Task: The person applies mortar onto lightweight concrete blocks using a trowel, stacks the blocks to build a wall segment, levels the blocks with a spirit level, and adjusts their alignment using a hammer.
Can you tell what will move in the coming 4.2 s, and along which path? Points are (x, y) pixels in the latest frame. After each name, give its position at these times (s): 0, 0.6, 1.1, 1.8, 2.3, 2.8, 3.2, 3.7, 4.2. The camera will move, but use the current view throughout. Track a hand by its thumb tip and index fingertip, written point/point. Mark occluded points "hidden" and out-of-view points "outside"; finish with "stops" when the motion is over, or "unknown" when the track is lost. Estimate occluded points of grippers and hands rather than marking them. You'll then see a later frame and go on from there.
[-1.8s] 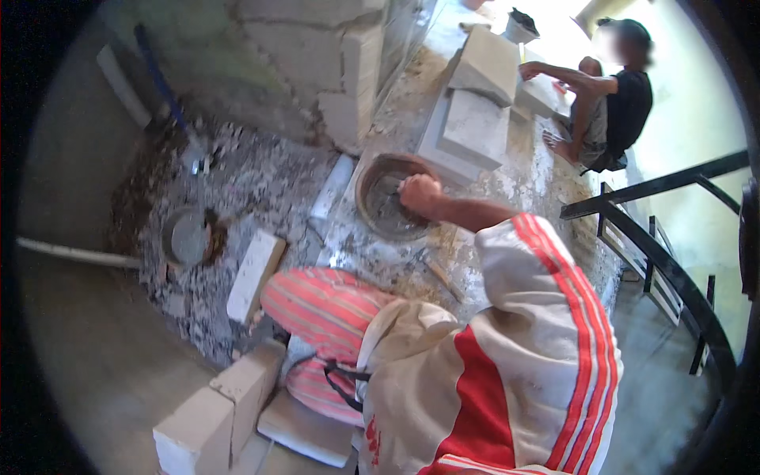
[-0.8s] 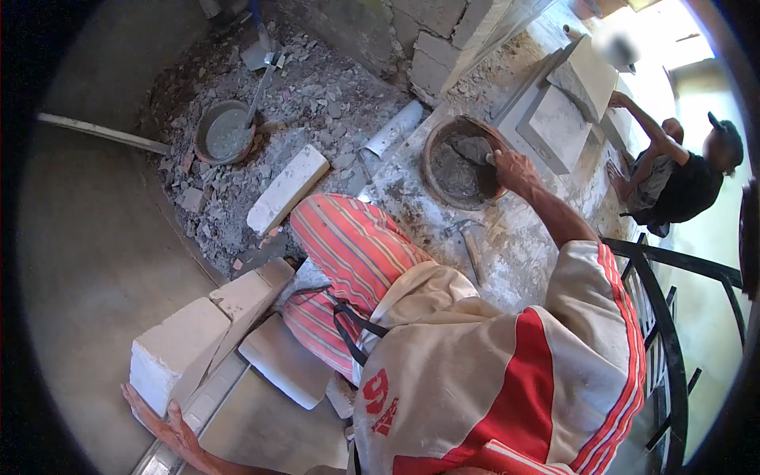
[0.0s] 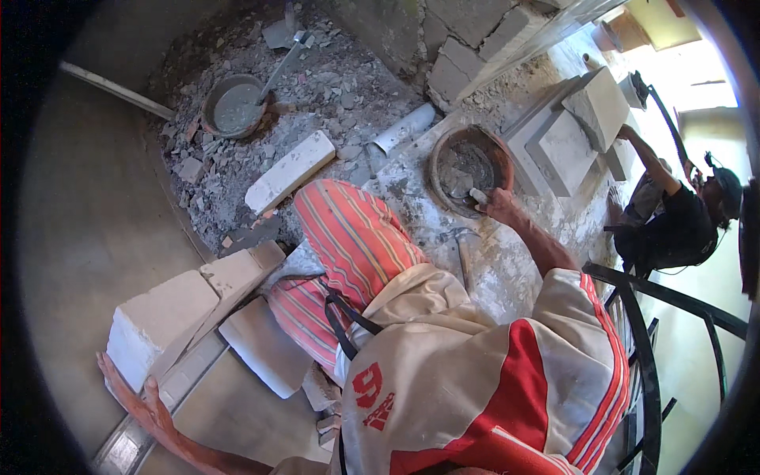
mortar trowel: (467, 189) (472, 175) (422, 120) (92, 390) (72, 327) (78, 365) (46, 290) (309, 97) (477, 138)
left hand: (147, 376)/(103, 355) (150, 380)/(107, 362) (180, 349)/(123, 347) (168, 341)/(123, 336) (168, 343)/(122, 336) (169, 341)/(124, 332) (176, 337)/(127, 329) (171, 362)/(125, 351) (108, 357)/(99, 341)
right hand: (476, 206)/(483, 199) (488, 200)/(493, 189) (471, 145)/(465, 127) (101, 363)/(73, 365) (74, 294)/(53, 316) (58, 323)/(56, 341) (68, 256)/(45, 259) (345, 145)/(347, 121) (494, 181)/(501, 166)

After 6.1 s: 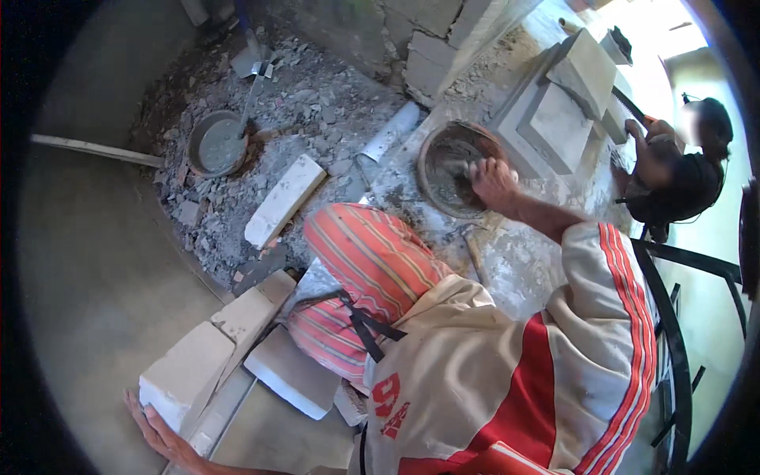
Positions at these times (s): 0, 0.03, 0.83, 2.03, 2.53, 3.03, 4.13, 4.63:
mortar trowel: (463, 169) (469, 174) (477, 178) (470, 178) (460, 121) (84, 354) (140, 442) (119, 443)
left hand: (144, 408)/(132, 393) (145, 404)/(131, 388) (146, 420)/(135, 413) (158, 421)/(147, 412) (189, 388)/(155, 401) stops
right hand: (489, 182)/(487, 170) (495, 187)/(493, 175) (492, 186)/(494, 180) (493, 201)/(493, 200) (516, 142)/(512, 125) (93, 373)/(78, 300) (140, 433)/(126, 421) (129, 438)/(107, 424)

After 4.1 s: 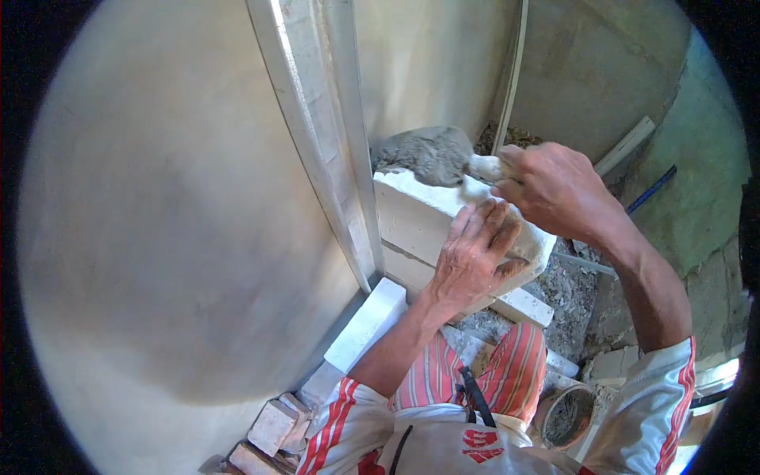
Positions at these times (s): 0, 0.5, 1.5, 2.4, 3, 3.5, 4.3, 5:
mortar trowel: (451, 159) (473, 132) (568, 148) (539, 261) (444, 239) (437, 231) (472, 247) (552, 317)
left hand: (521, 266)/(517, 223) (523, 267)/(517, 224) (493, 267)/(494, 225) (494, 314)/(495, 260) (501, 278)/(462, 238) (508, 279)/(471, 226) (503, 301)/(468, 242) (496, 284)/(461, 231)
right hand: (506, 189)/(521, 180) (527, 181)/(544, 163) (585, 209)/(594, 186) (564, 281)/(559, 272) (479, 248)/(474, 249) (481, 234)/(469, 237) (506, 257)/(496, 249) (540, 329)/(547, 335)

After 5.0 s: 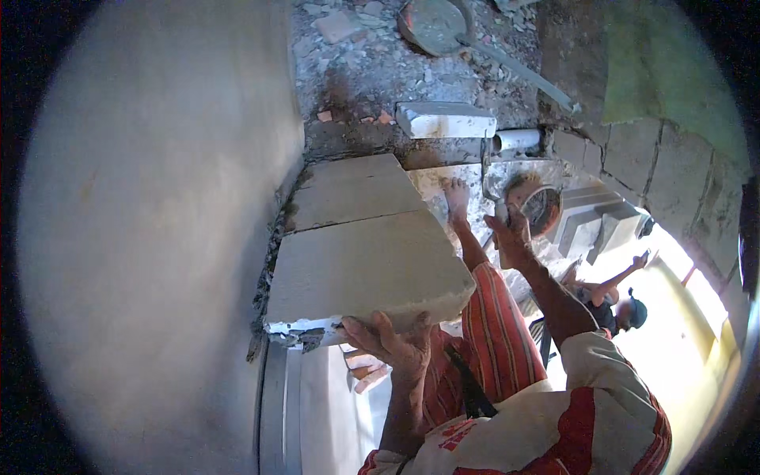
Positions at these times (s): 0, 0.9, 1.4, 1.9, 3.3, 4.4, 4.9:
mortar trowel: (496, 196) (548, 241) (550, 230) (528, 213) (521, 214) (552, 223) (537, 214)
left hand: (429, 317)/(378, 311) (394, 310)/(350, 305) (354, 326)/(322, 313) (357, 343)/(345, 322) (343, 323)/(328, 305) (333, 320)/(308, 316) (408, 300)/(367, 296)
right hand: (485, 220)/(494, 220) (536, 263)/(540, 268) (545, 248)/(548, 247) (529, 227)/(534, 223) (524, 230)/(525, 227) (558, 251)/(558, 242) (570, 264)/(563, 241)

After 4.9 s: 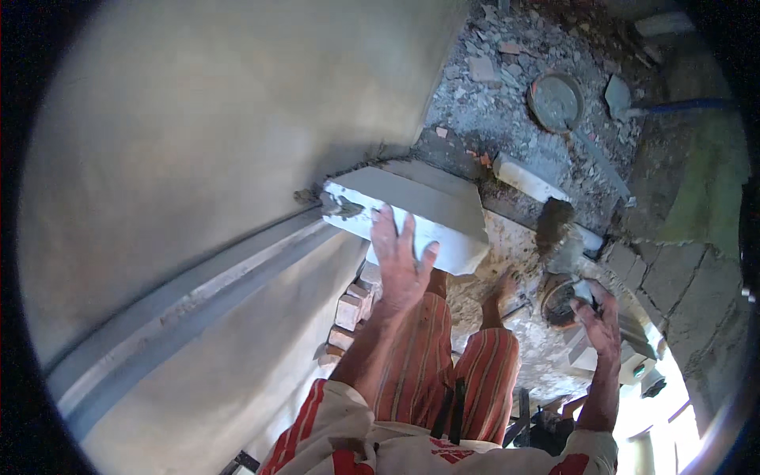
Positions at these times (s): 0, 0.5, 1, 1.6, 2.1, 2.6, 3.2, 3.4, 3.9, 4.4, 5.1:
mortar trowel: (563, 247) (436, 157) (493, 92) (445, 151) (405, 169) (383, 176) (403, 154) (395, 175) (390, 170) (416, 166) (433, 132)
left hand: (431, 247)/(406, 216) (439, 254)/(411, 222) (442, 259)/(414, 227) (443, 257)/(418, 225) (441, 264)/(413, 231) (444, 267)/(415, 232) (445, 271)/(416, 236) (444, 271)/(415, 235) (440, 279)/(413, 244) (426, 276)/(398, 244) (444, 287)/(411, 250)
right hand: (576, 305)/(577, 286) (466, 203)/(469, 190) (485, 148)/(495, 131) (468, 185)/(470, 162) (425, 167)/(434, 179) (399, 172)/(422, 181) (433, 163)/(440, 158) (424, 184)/(425, 171) (414, 164)/(410, 161) (437, 155)/(450, 154) (439, 145)/(443, 145)

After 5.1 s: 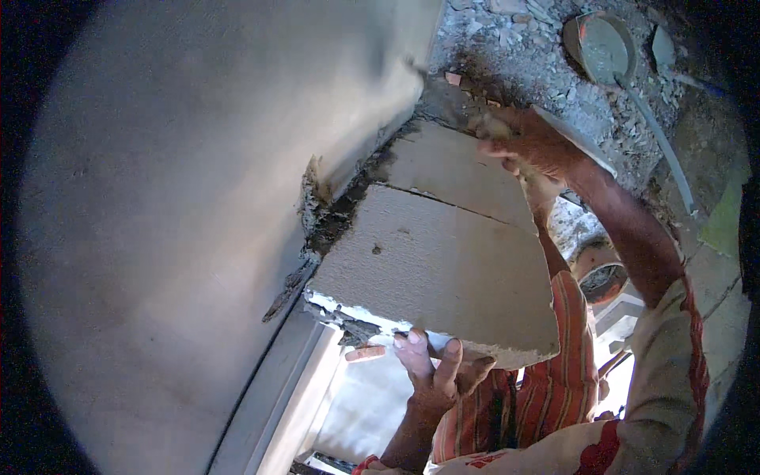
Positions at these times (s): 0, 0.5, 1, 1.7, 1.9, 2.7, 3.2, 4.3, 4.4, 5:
mortar trowel: (465, 116) (511, 48) (460, 42) (402, 70) (413, 71) (517, 22) (540, 157) (464, 187) (446, 185) (568, 154)
left hand: (488, 364)/(450, 343) (490, 350)/(514, 319) (485, 352)/(505, 327) (486, 352)/(503, 322) (486, 353)/(503, 325) (483, 347)/(503, 313) (505, 389)/(473, 355) (440, 314)/(392, 287) (436, 318)/(395, 289) (414, 316)/(394, 292)
right hand: (479, 144)/(481, 135) (477, 87)/(462, 79) (409, 109)/(417, 88) (382, 123)/(391, 111) (380, 124)/(396, 113) (504, 71)/(504, 75) (573, 194)/(573, 165) (499, 209)/(504, 176) (490, 216)/(495, 185) (580, 193)/(581, 172)

